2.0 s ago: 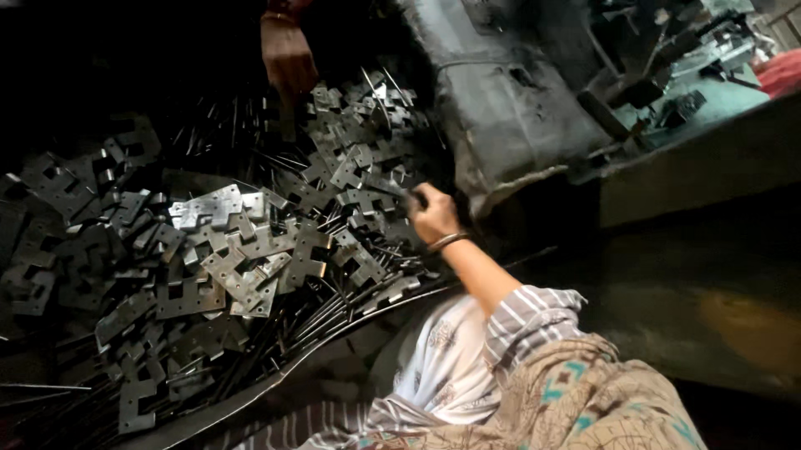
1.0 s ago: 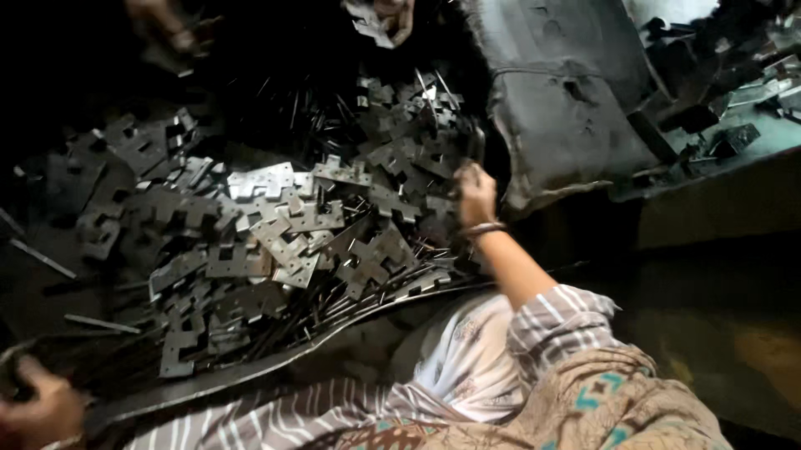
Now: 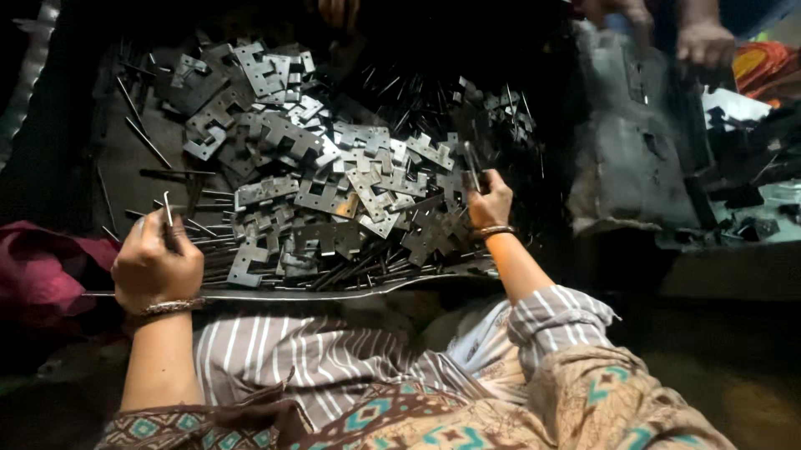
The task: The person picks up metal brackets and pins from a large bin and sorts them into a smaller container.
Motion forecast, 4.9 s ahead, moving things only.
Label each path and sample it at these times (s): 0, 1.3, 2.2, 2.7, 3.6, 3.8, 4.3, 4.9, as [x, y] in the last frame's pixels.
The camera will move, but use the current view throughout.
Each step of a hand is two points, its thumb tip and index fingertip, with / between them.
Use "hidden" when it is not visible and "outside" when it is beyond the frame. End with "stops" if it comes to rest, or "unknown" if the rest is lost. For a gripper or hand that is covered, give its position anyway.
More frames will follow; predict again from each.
U-shaped metal strip: [473, 169] [453, 171] [264, 195] [126, 248] stops
bent metal scraper: [169, 215] [155, 222] [143, 219] [142, 220] hidden hidden hidden hidden
notched steel hinge leaf: hidden hidden hidden hidden [494, 225] [481, 248] [466, 241] [450, 255]
notched steel hinge leaf: hidden hidden hidden hidden hidden [337, 206] [278, 268] [427, 255]
left hand: [172, 221]/[170, 218] [159, 220]/[162, 217] [150, 220]/[150, 211] [152, 225]/[141, 211] [339, 206]/[335, 197] [319, 215]/[313, 201] [278, 233]/[289, 224] [401, 262]/[382, 236]
right hand: [478, 172]/[483, 179] [447, 173]/[455, 173] [285, 193]/[244, 162] [353, 258]/[336, 229] [511, 221]/[513, 221] [490, 226]/[485, 225] [464, 253]/[461, 224] [463, 268]/[453, 238]

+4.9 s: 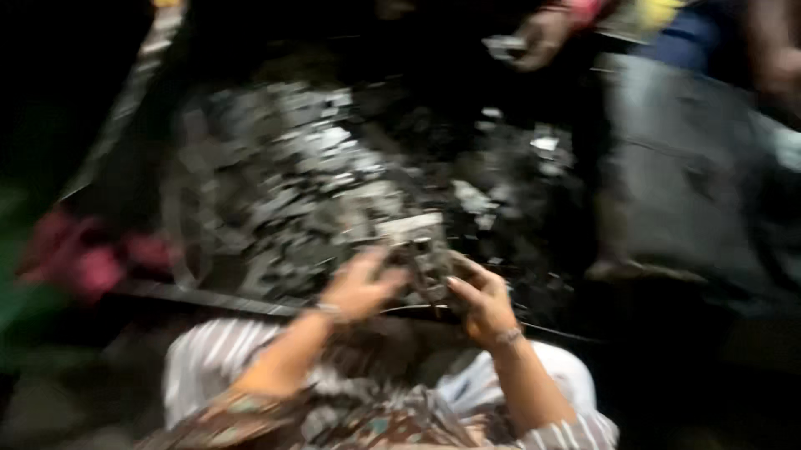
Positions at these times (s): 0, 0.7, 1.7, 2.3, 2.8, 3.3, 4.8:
notched steel hinge leaf: [432, 265] hidden [672, 199] [672, 199] [672, 199] hidden hidden
notched steel hinge leaf: [417, 265] hidden [666, 197] [666, 197] [666, 197] hidden hidden
notched steel hinge leaf: hidden [300, 232] [281, 206] [400, 250] [658, 220] [669, 190] hidden
notched steel hinge leaf: hidden hidden [483, 222] [417, 252] [660, 224] [689, 198] hidden
left hand: [392, 269]/[382, 245] [303, 247]/[303, 226] [311, 206]/[311, 198] [398, 259]/[398, 247] [334, 211]/[301, 205] [322, 206]/[302, 197] [315, 262]/[312, 254]
right hand: [450, 281]/[446, 251] [587, 202]/[587, 169] [481, 229]/[484, 205] [424, 272]/[418, 239] [633, 227]/[660, 198] [692, 212]/[696, 201] [371, 280]/[361, 270]

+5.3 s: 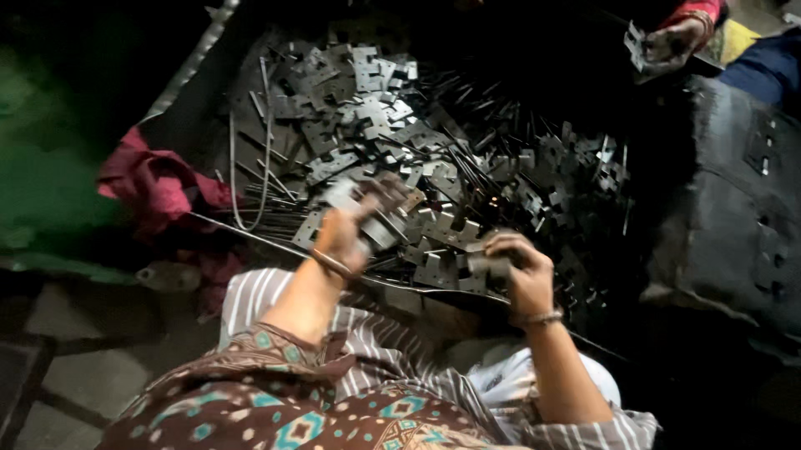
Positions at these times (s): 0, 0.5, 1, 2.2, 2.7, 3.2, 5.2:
notched steel hinge leaf: [365, 210] [436, 274] [634, 240] hidden hidden hidden hidden
notched steel hinge leaf: [491, 260] [446, 275] [642, 242] hidden hidden hidden hidden
notched steel hinge leaf: hidden hidden hidden [411, 251] [398, 221] [439, 178] [593, 242]
notched steel hinge leaf: hidden hidden hidden [469, 265] [471, 270] [540, 189] [600, 242]
left hand: [375, 200]/[384, 185] [444, 262]/[462, 269] [386, 254]/[368, 229] [392, 281]/[386, 257] [386, 247]/[392, 208] [400, 219]/[430, 163] [395, 214]/[366, 193]
right hand: [495, 260]/[491, 246] [468, 315]/[463, 268] [608, 251]/[625, 226] [474, 284]/[468, 248] [487, 282]/[464, 257] [511, 207]/[512, 197] [606, 258]/[603, 229]

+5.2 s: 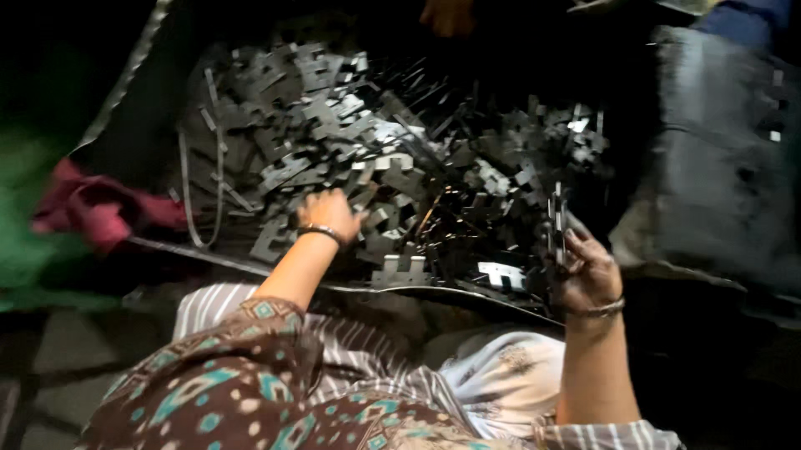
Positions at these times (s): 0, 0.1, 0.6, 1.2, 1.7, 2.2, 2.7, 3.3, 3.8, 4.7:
notched steel hinge leaf: [554, 225] [617, 193] [717, 194] [717, 194] [717, 194] hidden hidden hidden hidden hidden
notched steel hinge leaf: [562, 225] [628, 197] [737, 195] [737, 195] [737, 195] hidden hidden hidden hidden hidden
notched steel hinge leaf: hidden hidden hidden [358, 160] [567, 249] [521, 236] [508, 220] [726, 198] stops
notched steel hinge leaf: hidden hidden hidden hidden [426, 249] [395, 230] [506, 230] [740, 201] stops
notched steel hinge leaf: hidden hidden hidden hidden hidden hidden hidden [414, 177] [344, 184] [379, 211]
notched steel hinge leaf: hidden hidden hidden hidden hidden hidden hidden hidden [494, 155] [508, 232]
left hand: [367, 215]/[336, 197] [366, 223]/[327, 197] [396, 217]/[400, 205] [383, 182]/[389, 153] [411, 243]/[414, 239] [385, 201]/[400, 196] [445, 206]/[425, 193] [419, 184]/[408, 170] [340, 160]/[342, 138] [379, 222]/[376, 209]
right hand: [577, 239]/[572, 210] [640, 221]/[647, 190] [580, 198]/[574, 172] [529, 211]/[530, 198] [590, 226]/[561, 219] [513, 247]/[530, 216] [523, 243]/[523, 217] [625, 199]/[622, 166] [487, 184]/[491, 165] [505, 238]/[510, 225]

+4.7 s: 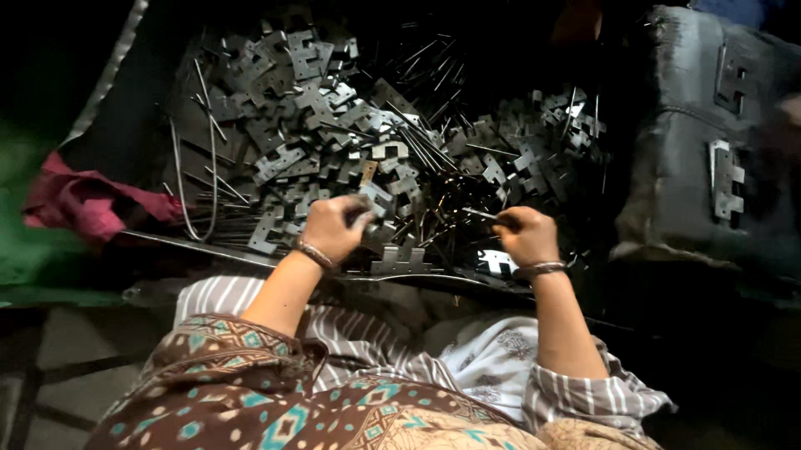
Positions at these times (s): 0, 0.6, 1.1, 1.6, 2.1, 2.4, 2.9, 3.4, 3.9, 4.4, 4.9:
notched steel hinge leaf: [369, 204] [421, 204] [402, 193] [492, 226] [753, 162] [715, 169] hidden hidden hidden hidden hidden
notched steel hinge leaf: [501, 220] [521, 226] [523, 236] [505, 226] [759, 163] [732, 171] hidden hidden hidden hidden hidden
notched steel hinge leaf: hidden hidden hidden hidden hidden [393, 177] [429, 209] [371, 207] [449, 238] [764, 157] [741, 195]
notched steel hinge leaf: hidden hidden hidden hidden hidden hidden [538, 191] [521, 218] [460, 249] [765, 161] [757, 194]
left hand: [369, 214]/[366, 202] [409, 212]/[417, 196] [421, 194]/[427, 190] [449, 208]/[434, 186] [403, 193]/[386, 167] [406, 186]/[404, 167] [432, 212]/[411, 198] [374, 169]/[385, 173] [455, 227]/[463, 232] [372, 214]/[390, 191] [379, 219]/[398, 201]
right hand: [498, 226]/[502, 213] [509, 240]/[518, 217] [517, 248]/[535, 215] [509, 253]/[513, 218] [736, 193]/[772, 147] [564, 195]/[558, 167] [536, 208]/[529, 175] [520, 217]/[531, 186] [470, 268]/[469, 235] [725, 192]/[761, 144] [531, 226]/[507, 188]

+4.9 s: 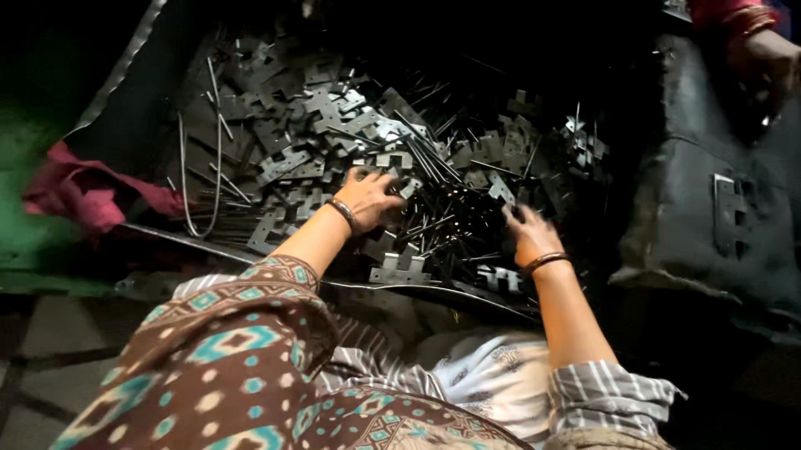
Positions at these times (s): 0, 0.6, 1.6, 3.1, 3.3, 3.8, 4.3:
notched steel hinge leaf: [403, 190] [352, 155] [391, 235] [721, 207] [721, 207] hidden hidden
notched steel hinge leaf: hidden [520, 229] [503, 234] [734, 207] [734, 207] hidden hidden
notched steel hinge leaf: hidden hidden hidden [323, 180] [381, 222] [380, 234] [381, 233]
notched steel hinge leaf: hidden hidden hidden [417, 215] [411, 216] [455, 201] [488, 244]
left hand: [382, 222]/[402, 205] [360, 137]/[362, 132] [404, 229]/[414, 215] [324, 161]/[337, 161] [370, 233]/[367, 225] [379, 227]/[378, 218] [367, 238]/[379, 230]
right hand: [528, 242]/[508, 204] [520, 240]/[528, 220] [511, 254]/[517, 233] [436, 249]/[444, 215] [424, 227]/[420, 204] [453, 220]/[453, 207] [492, 249]/[490, 243]

